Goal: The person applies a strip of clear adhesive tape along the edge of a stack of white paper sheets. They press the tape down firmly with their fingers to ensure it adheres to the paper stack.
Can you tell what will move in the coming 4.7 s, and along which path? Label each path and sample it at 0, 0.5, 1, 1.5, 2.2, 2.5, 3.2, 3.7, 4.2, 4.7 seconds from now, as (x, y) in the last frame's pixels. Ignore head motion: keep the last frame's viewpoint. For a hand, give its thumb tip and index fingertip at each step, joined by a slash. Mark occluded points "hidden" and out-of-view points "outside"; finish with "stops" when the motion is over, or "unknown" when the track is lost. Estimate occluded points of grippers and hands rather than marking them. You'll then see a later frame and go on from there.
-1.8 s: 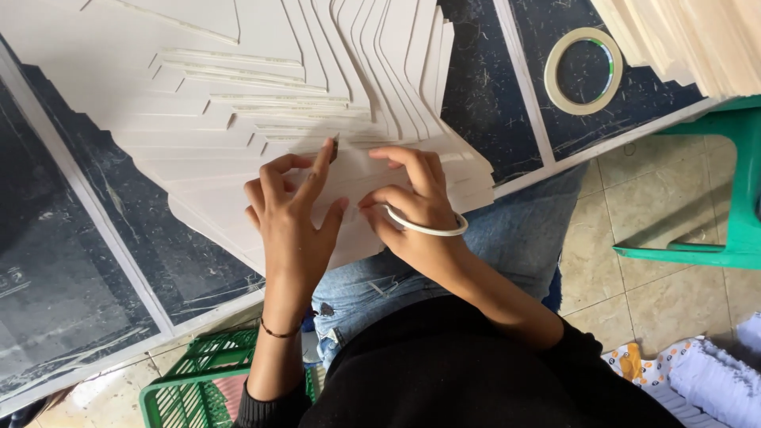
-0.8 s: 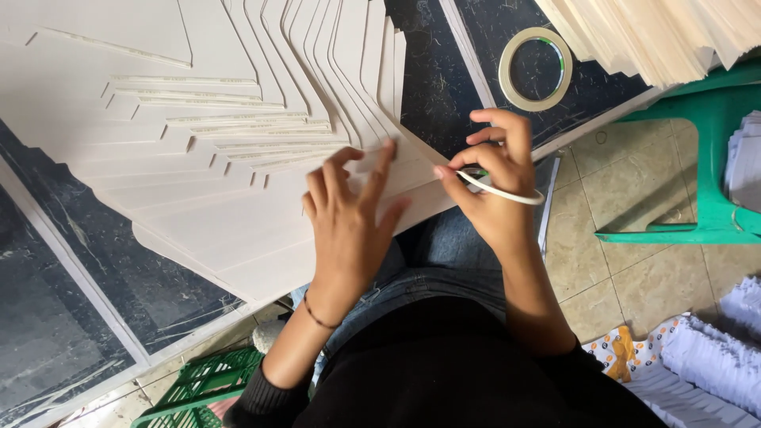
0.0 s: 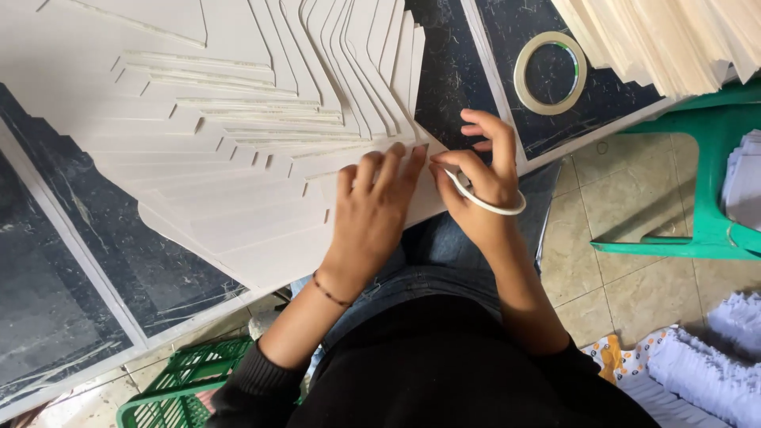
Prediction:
thin white tape roll: (485, 191) (415, 223) (445, 208) (498, 187) (479, 186) (472, 205) (486, 188) (484, 184) (483, 213) (402, 221)
small dark cutter blade: (426, 151) (313, 145) (307, 147) (377, 135) (392, 154) (418, 147) (388, 96) (383, 97) (426, 137) (307, 144)
fanned stack of white paper sheets: (240, 133) (240, 133) (240, 133) (240, 133) (240, 133) (240, 133) (246, 126) (234, 110) (227, 114) (227, 114)
left hand: (395, 185)/(421, 153) (317, 202)/(310, 146) (326, 207)/(303, 146) (380, 193)/(375, 134) (361, 186)/(385, 155) (393, 176)/(415, 148) (395, 159)/(383, 88) (369, 135)/(380, 89) (397, 169)/(424, 140) (319, 202)/(301, 142)
right hand: (436, 163)/(440, 164) (361, 207)/(358, 206) (383, 188)/(391, 183) (441, 165)/(457, 169) (429, 158)/(432, 158) (425, 169)/(427, 171) (440, 152)/(441, 154) (439, 150)/(439, 151) (436, 168)/(435, 168) (345, 206)/(345, 203)

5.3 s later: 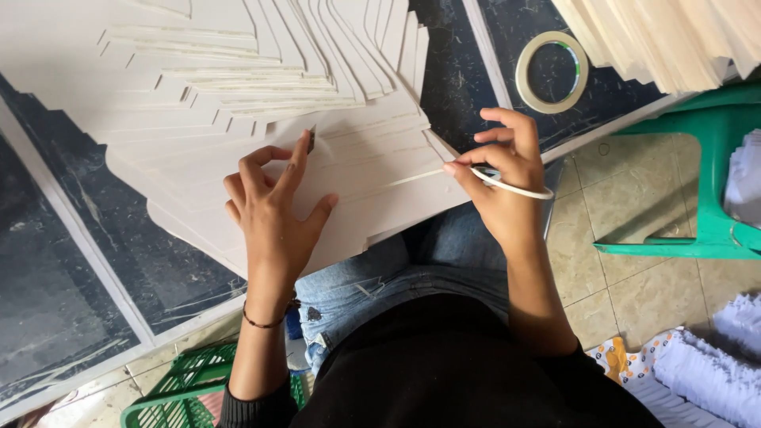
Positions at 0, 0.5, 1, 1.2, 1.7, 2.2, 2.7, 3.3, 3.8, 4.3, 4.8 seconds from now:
thin white tape roll: (510, 182) (516, 191) (492, 176) (486, 181) (459, 208) (405, 222) (497, 183) (517, 185) (479, 192) (410, 216) (406, 218)
small dark cutter blade: (312, 140) (416, 148) (337, 111) (391, 154) (358, 135) (313, 142) (316, 143) (308, 96) (416, 152) (300, 138) (299, 140)
left hand: (331, 203)/(305, 138) (407, 198)/(408, 139) (292, 176)/(335, 111) (364, 192)/(389, 156) (336, 186)/(356, 139) (328, 199)/(304, 140) (333, 200)/(312, 142) (241, 151)/(292, 91) (383, 184)/(413, 151) (307, 193)/(295, 137) (323, 196)/(291, 136)
right hand: (445, 161)/(459, 160) (451, 160)/(467, 162) (441, 152)/(445, 152) (441, 155)/(444, 157) (405, 184)/(407, 179) (349, 201)/(352, 196) (444, 164)/(458, 165) (445, 151)/(460, 153) (430, 159)/(433, 161) (358, 203)/(355, 195) (350, 191)/(351, 187)

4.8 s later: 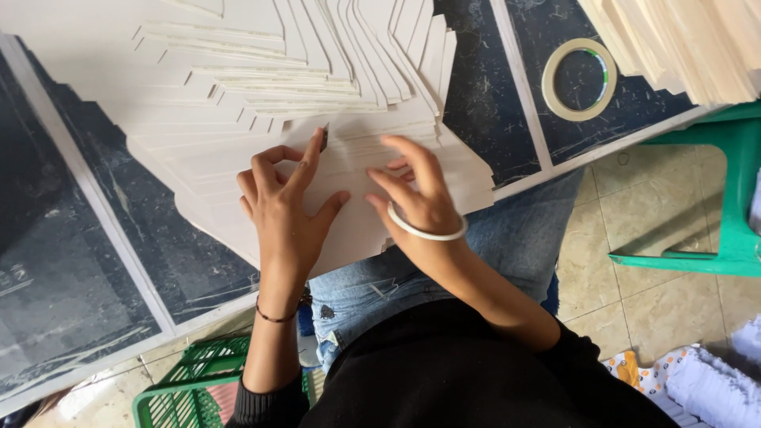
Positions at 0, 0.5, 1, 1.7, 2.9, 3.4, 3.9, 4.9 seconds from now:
thin white tape roll: (427, 220) (516, 191) (524, 190) (507, 216) (552, 198) (538, 202) (521, 233) (557, 221)
small dark cutter blade: (323, 139) (333, 134) (344, 95) (449, 154) (397, 173) (377, 131) (462, 167) (371, 175)
fanned stack of white paper sheets: (262, 109) (262, 109) (258, 94) (258, 108) stops
left hand: (344, 196)/(316, 135) (361, 196)/(333, 131) (301, 157)/(344, 97) (416, 188)/(447, 155) (402, 219)/(397, 169) (333, 180)/(381, 132) (426, 199)/(458, 168) (384, 233)/(370, 172)
right hand: (372, 192)/(374, 187) (457, 170)/(471, 172) (459, 154)/(476, 158) (456, 175)/(462, 177) (494, 175)/(513, 178) (481, 171)/(491, 173) (471, 191)/(473, 193) (498, 195)/(512, 199)

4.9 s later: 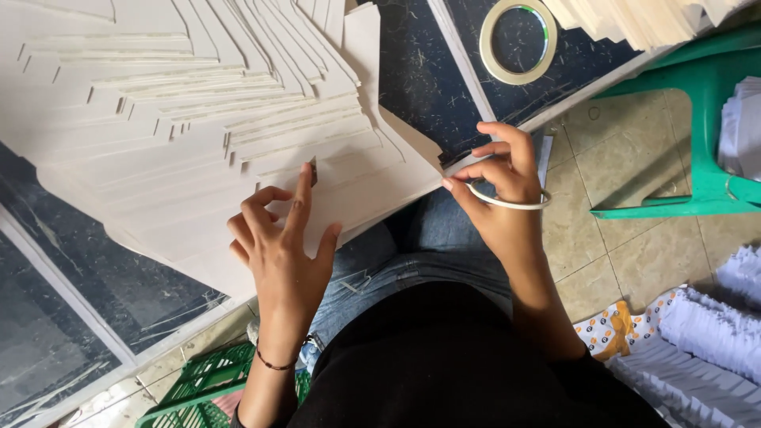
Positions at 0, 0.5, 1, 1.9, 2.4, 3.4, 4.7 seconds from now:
thin white tape roll: (507, 194) (533, 201) (478, 190) (409, 239) (505, 189) (474, 191) (508, 190)
small dark cutter blade: (313, 172) (358, 166) (396, 167) (312, 174) (324, 180) (392, 168) (319, 180)
left hand: (338, 230)/(308, 170) (325, 216)/(356, 165) (372, 203)/(393, 165) (334, 225)/(305, 172) (340, 226)/(321, 178) (364, 207)/(389, 166) (337, 230)/(316, 177)
right hand: (446, 175)/(459, 177) (461, 163)/(480, 171) (424, 164)/(428, 164) (350, 224)/(352, 222) (445, 173)/(460, 176) (423, 165)/(424, 165) (447, 173)/(461, 174)

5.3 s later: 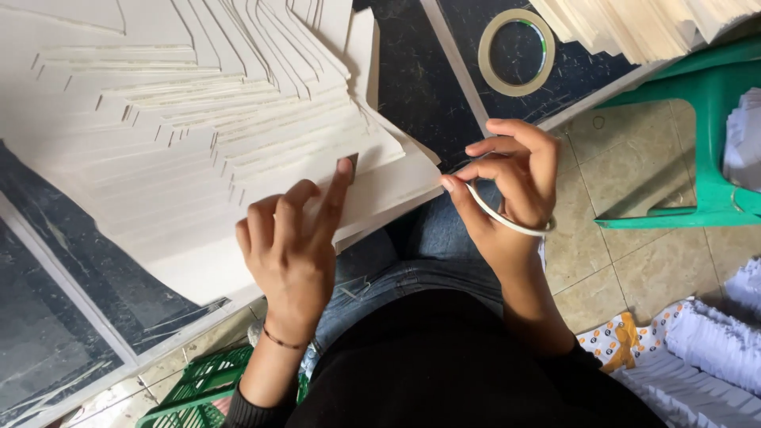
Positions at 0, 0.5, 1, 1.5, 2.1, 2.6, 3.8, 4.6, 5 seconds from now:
thin white tape roll: (507, 209) (473, 207) (415, 250) (452, 232) (516, 208) (470, 196) (444, 231) (513, 209) (479, 195)
small dark cutter blade: (352, 168) (410, 170) (334, 187) (325, 188) (407, 177) (366, 174) (307, 181) (347, 169) (396, 174)
left hand: (299, 206)/(343, 164) (380, 203)/(404, 168) (321, 230)/(331, 185) (334, 233)/(318, 186) (389, 224)/(396, 171) (328, 205)/(360, 166) (332, 238)/(301, 180) (297, 221)/(340, 167) (364, 206)/(394, 172)
right hand: (443, 171)/(460, 178) (423, 179)/(426, 180) (357, 236)/(359, 233) (392, 212)/(405, 212) (447, 176)/(467, 182) (418, 172)/(423, 175) (386, 213)/(393, 212) (444, 170)/(463, 177) (432, 160)/(429, 160)

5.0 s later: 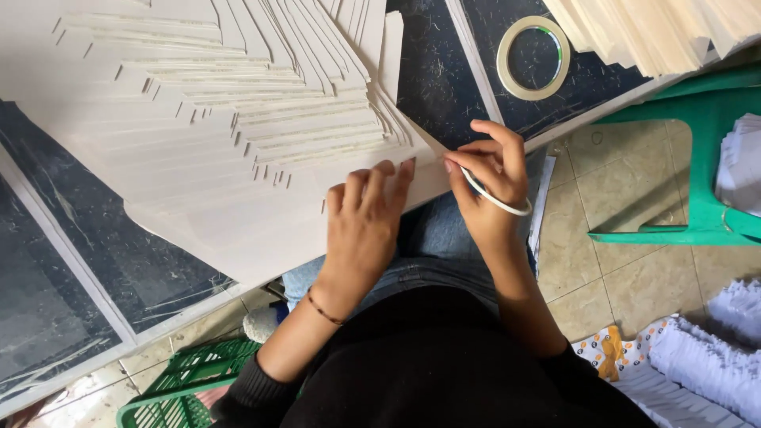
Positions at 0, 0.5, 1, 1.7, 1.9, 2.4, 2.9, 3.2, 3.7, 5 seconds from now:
thin white tape roll: (495, 191) (492, 218) (417, 236) (510, 197) (512, 197) (494, 188) (484, 214) (422, 233) (452, 229) (489, 190)
small dark cutter blade: (413, 166) (435, 148) (333, 169) (368, 155) (427, 162) (375, 151) (423, 154) (327, 170) (315, 167) (420, 167)
left hand: (378, 197)/(410, 165) (410, 176)/(433, 148) (335, 226)/(327, 166) (374, 214)/(366, 154) (412, 217)/(419, 156) (337, 185)/(371, 143) (382, 193)/(414, 153) (332, 225)/(322, 168) (341, 225)/(309, 163) (387, 197)/(417, 166)
right hand: (450, 155)/(447, 154) (443, 176)/(448, 177) (357, 225)/(361, 223) (456, 179)/(470, 182) (459, 175)/(473, 179) (444, 161)/(451, 164) (433, 185)/(436, 183) (365, 225)/(367, 222) (396, 203)/(405, 201) (441, 167)/(448, 169)

